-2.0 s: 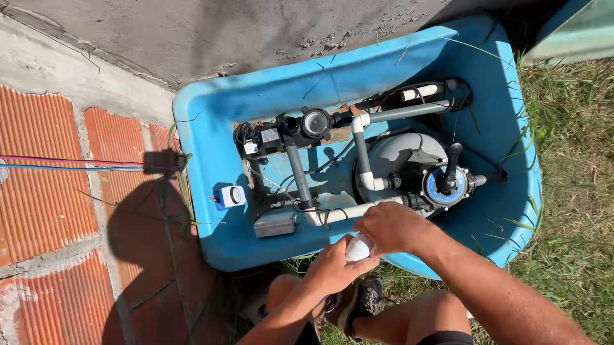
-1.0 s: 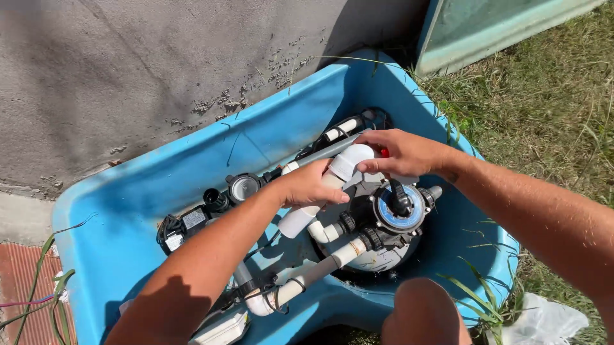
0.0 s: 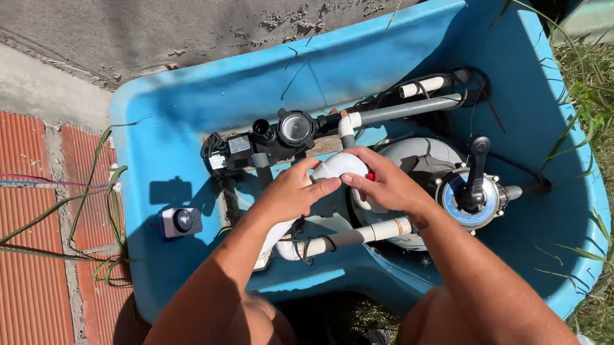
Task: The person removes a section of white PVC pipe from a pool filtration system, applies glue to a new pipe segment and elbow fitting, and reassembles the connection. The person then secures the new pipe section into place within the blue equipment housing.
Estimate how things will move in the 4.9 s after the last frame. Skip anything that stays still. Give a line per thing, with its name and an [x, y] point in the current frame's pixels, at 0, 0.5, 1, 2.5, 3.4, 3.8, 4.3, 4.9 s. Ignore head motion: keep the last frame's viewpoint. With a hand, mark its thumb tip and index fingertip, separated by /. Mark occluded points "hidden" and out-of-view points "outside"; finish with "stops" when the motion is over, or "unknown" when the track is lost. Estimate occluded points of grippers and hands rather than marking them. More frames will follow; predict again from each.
white PVC elbow fitting: [341, 166] [301, 178] [302, 181] hidden hidden hidden [288, 192] [288, 192]
short cream PVC pipe: [296, 203] [207, 268] hidden [283, 206] [296, 187] [285, 215] [283, 239] hidden
white PVC coupling: [275, 233] hidden hidden [290, 249] [273, 254] [265, 257] [264, 278] hidden
white glue bottle: [374, 199] hidden hidden [325, 208] [317, 177] [315, 217] [312, 249] [302, 216]
red bottle cap: [370, 176] hidden hidden [329, 181] [343, 157] [336, 197] [334, 237] [309, 204]
left hand: [334, 181]/[321, 177] [207, 250]/[210, 223] unknown
right hand: [343, 176]/[338, 154] [304, 183]/[309, 169] [304, 187]/[308, 175] [335, 147]/[306, 164] [316, 151]/[338, 165] [315, 187]/[334, 202] [307, 233]/[345, 240] [290, 203]/[322, 211]

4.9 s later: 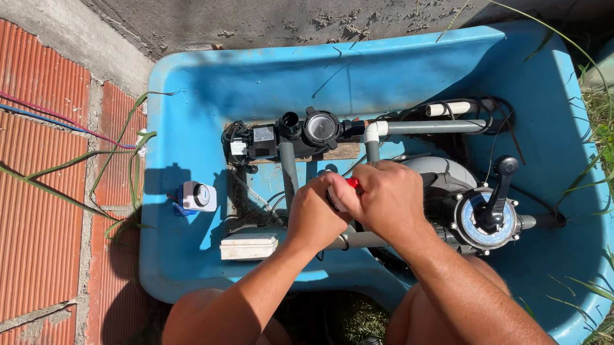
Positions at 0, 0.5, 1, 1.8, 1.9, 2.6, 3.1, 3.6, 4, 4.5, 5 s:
short cream PVC pipe: hidden hidden hidden hidden hidden hidden hidden [337, 184] [349, 170] [365, 169] [381, 168]
white PVC coupling: hidden hidden hidden [328, 222] [327, 213] [331, 206] [333, 202] [333, 204] [356, 191] hidden hidden
white glue bottle: [338, 196] [345, 227] [372, 191] [367, 169] [364, 159] [373, 142] [371, 142] [348, 120] [314, 111] [357, 135] [418, 151]
red bottle cap: [352, 183] [360, 217] [395, 170] [375, 155] [371, 151] [379, 126] [381, 127] [392, 146] hidden hidden hidden
left hand: [349, 208]/[345, 190] [350, 243]/[348, 235] [377, 199]/[368, 187] [382, 185]/[376, 171] [377, 176]/[376, 159] [383, 164]/[385, 140] [379, 163]/[382, 145] [369, 142]/[359, 133] [360, 121]/[345, 115] [381, 142]/[365, 136] [400, 175]/[393, 143]
right hand: [336, 178]/[362, 192] [342, 216]/[368, 221] [373, 161]/[410, 177] [377, 162]/[379, 152] [374, 155]/[371, 146] [380, 157]/[369, 119] [374, 133]/[368, 129] [364, 171]/[376, 135] [329, 201]/[341, 189] [361, 196]/[384, 123] [386, 152]/[400, 134]

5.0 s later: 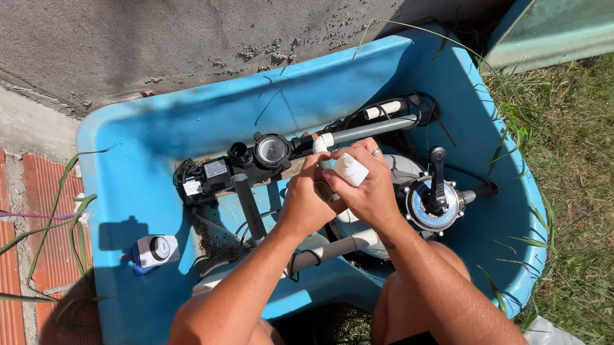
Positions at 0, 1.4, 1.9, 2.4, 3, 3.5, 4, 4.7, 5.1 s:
short cream PVC pipe: [326, 189] hidden hidden [430, 319] outside outside [573, 318] [521, 317] [503, 314]
white PVC coupling: hidden hidden hidden hidden hidden [524, 334] [538, 295] [530, 338] outside
white glue bottle: [350, 171] outside outside outside outside hidden hidden hidden outside
right hand: [324, 176]/[332, 158] outside outside outside outside outside [596, 305]/[599, 292] outside outside

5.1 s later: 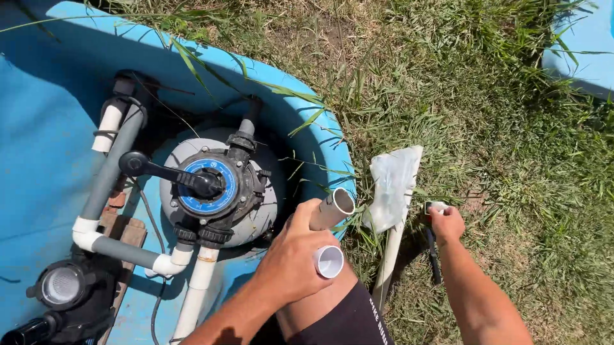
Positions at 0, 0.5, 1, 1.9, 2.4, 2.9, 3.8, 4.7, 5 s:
short cream PVC pipe: [331, 210] [341, 208] [331, 217] [380, 257] stops
white PVC coupling: [328, 262] [344, 258] [336, 264] [359, 237] [349, 231] [325, 249] [322, 249] [324, 244] [328, 241]
white glue bottle: [436, 208] [411, 252] [379, 279] [399, 268] [414, 252] [385, 258] [381, 265] [387, 261] [392, 262]
left hand: [330, 269]/[335, 254] [347, 275]/[337, 254] [337, 273]/[325, 260] [360, 258]/[356, 226] [348, 254]/[351, 221] [311, 271]/[329, 232] [328, 274]/[334, 216] [296, 256]/[325, 236] [300, 245]/[341, 214]
right hand: [429, 208]/[437, 214] [408, 266]/[402, 244] [377, 294]/[370, 277] [400, 280]/[394, 267] [410, 265]/[400, 245] [377, 279]/[372, 236] [368, 279]/[380, 251] [372, 276]/[380, 237] [376, 276]/[389, 247]

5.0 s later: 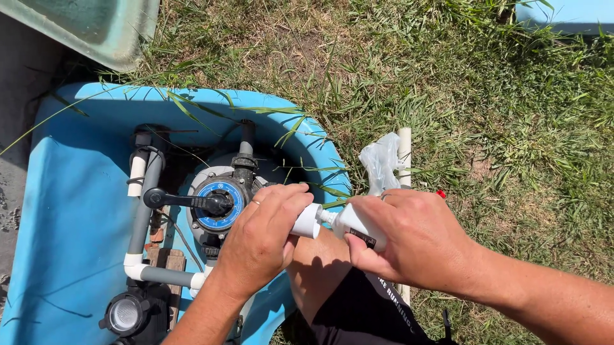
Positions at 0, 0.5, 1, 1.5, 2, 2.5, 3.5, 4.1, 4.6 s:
short cream PVC pipe: [391, 237] [391, 237] [391, 237] [391, 237] [391, 237] [391, 237] [391, 237] [391, 237] [388, 249]
white PVC coupling: [306, 220] [339, 198] [351, 173] [353, 169] [343, 164] [340, 156] [335, 188] [342, 189] [331, 189]
white glue bottle: [357, 226] [406, 219] [434, 216] [420, 220] [404, 211] [378, 191] [444, 180] [443, 183] [442, 185]
left hand: [286, 229]/[310, 196] [330, 175]/[340, 177] [334, 186]/[367, 136] [337, 150]/[356, 146] [333, 145]/[342, 146] [343, 136]/[353, 117] [319, 189]/[337, 168] [319, 191]/[342, 172] [310, 191]/[329, 175]
right hand: [348, 241]/[357, 215] [385, 228]/[394, 203] [392, 212]/[411, 194] [387, 213]/[394, 176] [382, 202]/[401, 186] [375, 200]/[372, 167] [437, 188]/[446, 182] [438, 192]/[465, 168] [390, 242]/[392, 242]

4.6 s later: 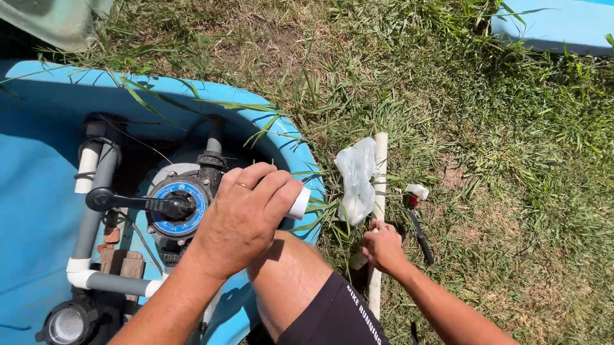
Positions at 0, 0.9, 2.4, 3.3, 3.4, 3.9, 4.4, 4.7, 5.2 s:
short cream PVC pipe: [359, 259] [345, 268] [238, 285] [188, 284] [187, 280] [195, 279] [203, 278] [207, 278] hidden
white PVC coupling: [297, 202] [225, 241] [219, 293] [180, 288] [183, 282] [178, 293] [171, 272] [182, 279] [191, 276]
left hand: [275, 204]/[296, 187] [214, 261]/[220, 224] [215, 316]/[206, 281] [187, 303]/[174, 287] [194, 307]/[179, 288] [196, 311]/[186, 318] [170, 281]/[164, 281] [158, 277]/[158, 276] [173, 276]/[171, 274]
right hand: [361, 251]/[363, 250] [333, 280]/[329, 239] [246, 285]/[248, 273] [191, 261]/[196, 255] [187, 265]/[199, 259] [178, 269]/[183, 264] [192, 252]/[193, 249] [199, 313]/[202, 295] [198, 294]/[217, 269]

